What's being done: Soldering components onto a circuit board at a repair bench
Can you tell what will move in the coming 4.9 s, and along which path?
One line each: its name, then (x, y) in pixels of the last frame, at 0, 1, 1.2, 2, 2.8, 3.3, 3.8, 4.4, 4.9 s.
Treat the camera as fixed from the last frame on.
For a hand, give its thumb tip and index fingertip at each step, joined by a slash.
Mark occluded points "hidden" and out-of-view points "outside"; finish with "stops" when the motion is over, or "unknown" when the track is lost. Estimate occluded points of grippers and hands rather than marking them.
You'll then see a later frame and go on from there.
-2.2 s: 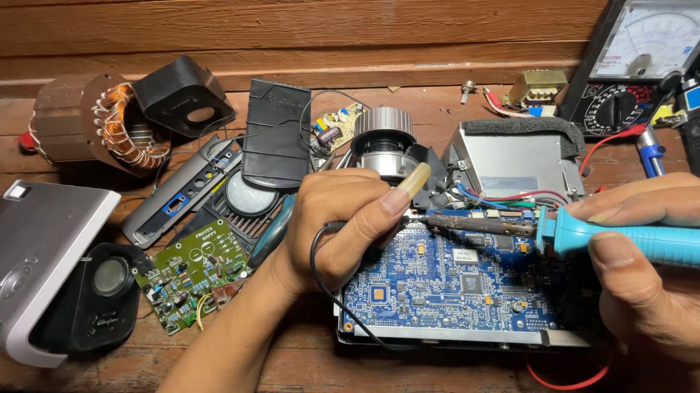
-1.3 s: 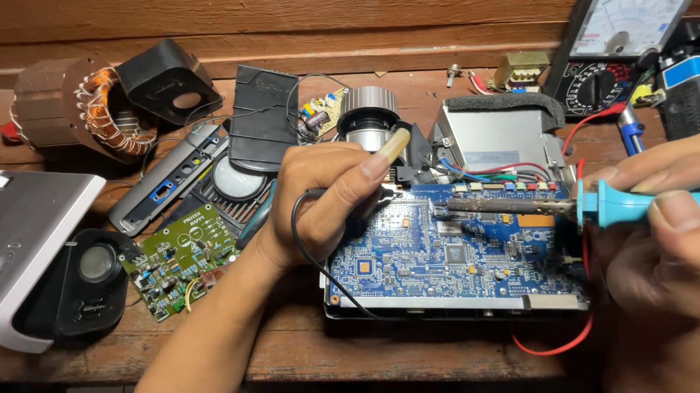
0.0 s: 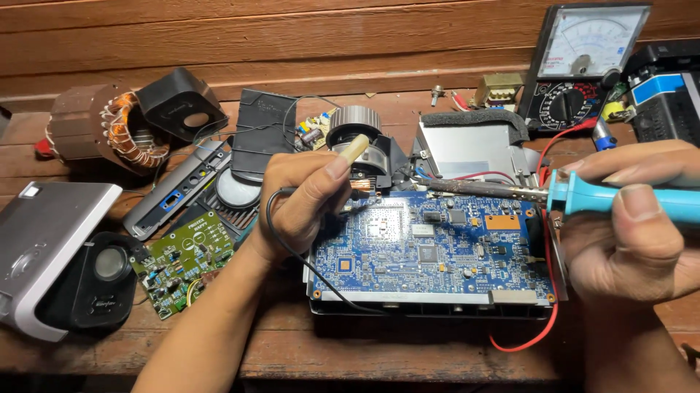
soldering iron with light blue handle: (571, 194) (561, 213) (557, 210) (547, 217) (579, 207) (602, 170) (558, 191) (532, 184) (534, 188)
black multimeter probe with cable: (322, 193) (368, 203) (368, 204) (368, 208) (366, 211) (358, 208) stops
left hand: (341, 162)/(330, 213) (385, 176)/(382, 221) (384, 179)/(365, 218) (388, 183)/(368, 220) (387, 186)/(375, 220) (384, 186)/(364, 221) stops
right hand: (636, 194)/(621, 185) (625, 199)/(599, 206) (618, 197)/(596, 205) (606, 199)/(586, 212) (636, 217)/(591, 186) (607, 116)/(616, 175) (592, 166)/(588, 186) (595, 141)/(562, 180) (594, 136)/(557, 177)

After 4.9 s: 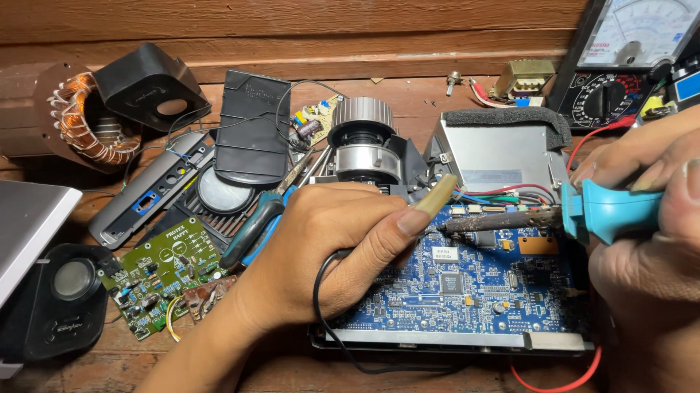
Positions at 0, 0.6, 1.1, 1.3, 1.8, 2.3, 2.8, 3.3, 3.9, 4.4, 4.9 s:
right hand: (689, 156)/(618, 198) (690, 163)/(618, 199) (686, 163)/(628, 200) (643, 173)/(633, 209) (688, 165)/(620, 200) (688, 163)/(623, 197) outside/(629, 187) (690, 169)/(619, 206) (695, 178)/(629, 209) (696, 179)/(629, 199) (687, 175)/(620, 222)

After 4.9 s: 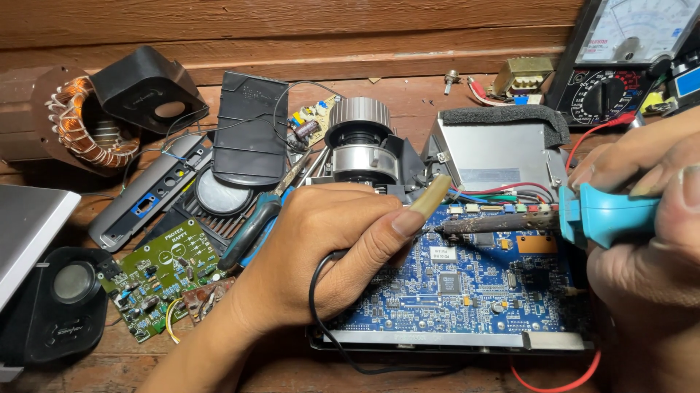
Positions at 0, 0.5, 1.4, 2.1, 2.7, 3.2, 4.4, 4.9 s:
right hand: (684, 171)/(618, 220) (688, 173)/(619, 197) (685, 176)/(634, 203) (689, 180)/(615, 192) (685, 174)/(610, 179) (670, 172)/(629, 195) (686, 178)/(610, 201) (682, 174)/(608, 241)

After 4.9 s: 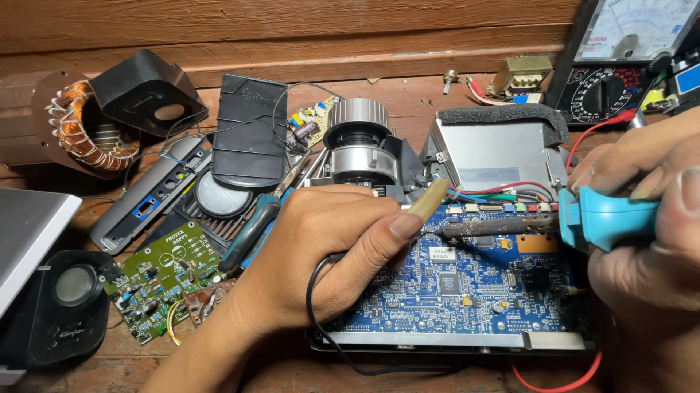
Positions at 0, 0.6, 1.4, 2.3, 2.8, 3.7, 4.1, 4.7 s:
right hand: (681, 173)/(608, 241) (684, 175)/(623, 208) (693, 170)/(627, 189) (684, 164)/(609, 188) (683, 162)/(613, 194) (682, 173)/(611, 192) (684, 174)/(608, 195) (685, 177)/(616, 204)

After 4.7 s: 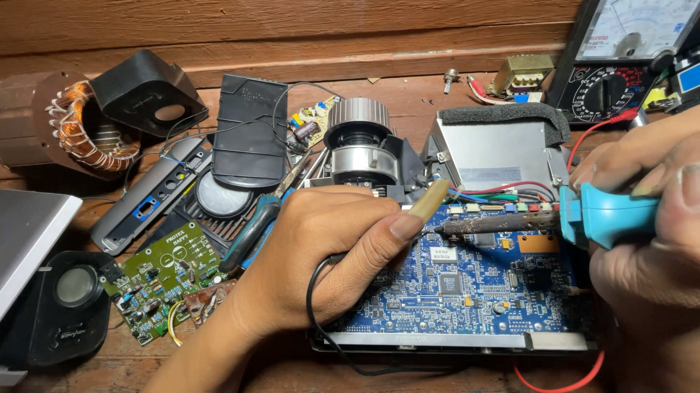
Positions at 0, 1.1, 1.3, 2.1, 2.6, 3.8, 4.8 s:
soldering iron with light blue handle: (590, 215) (592, 217) (590, 218) (590, 217) (591, 216) (605, 220) (591, 220)
right hand: (688, 176)/(618, 204) (688, 174)/(616, 189) (690, 174)/(618, 192) (686, 177)/(624, 207) (688, 174)/(618, 193) (639, 170)/(640, 224) (676, 174)/(620, 191)

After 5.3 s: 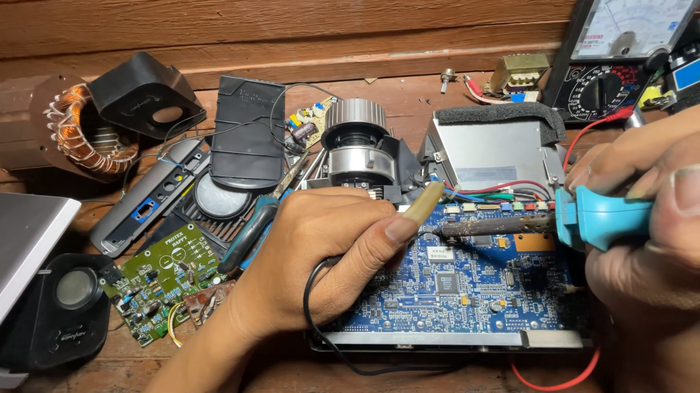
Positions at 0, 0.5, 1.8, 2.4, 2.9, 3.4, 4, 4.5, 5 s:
soldering iron with light blue handle: (585, 218) (588, 218) outside outside outside outside (679, 235) (659, 244) (658, 245)
black multimeter probe with cable: (372, 247) (373, 246) (363, 254) (382, 248) (421, 196) (388, 187) (402, 223) (407, 228) (409, 228)
left hand: (405, 226)/(366, 260) (404, 223)/(371, 259) (394, 230)/(386, 267) (430, 247)/(422, 246) (469, 211)/(492, 176) (416, 186)/(418, 179) (430, 229)/(439, 224) (445, 235)/(435, 230) (446, 238)/(437, 232)
right hand: (682, 167)/(633, 205) (686, 170)/(629, 209) outside outside outside outside (651, 220)/outside outside outside/(693, 263)

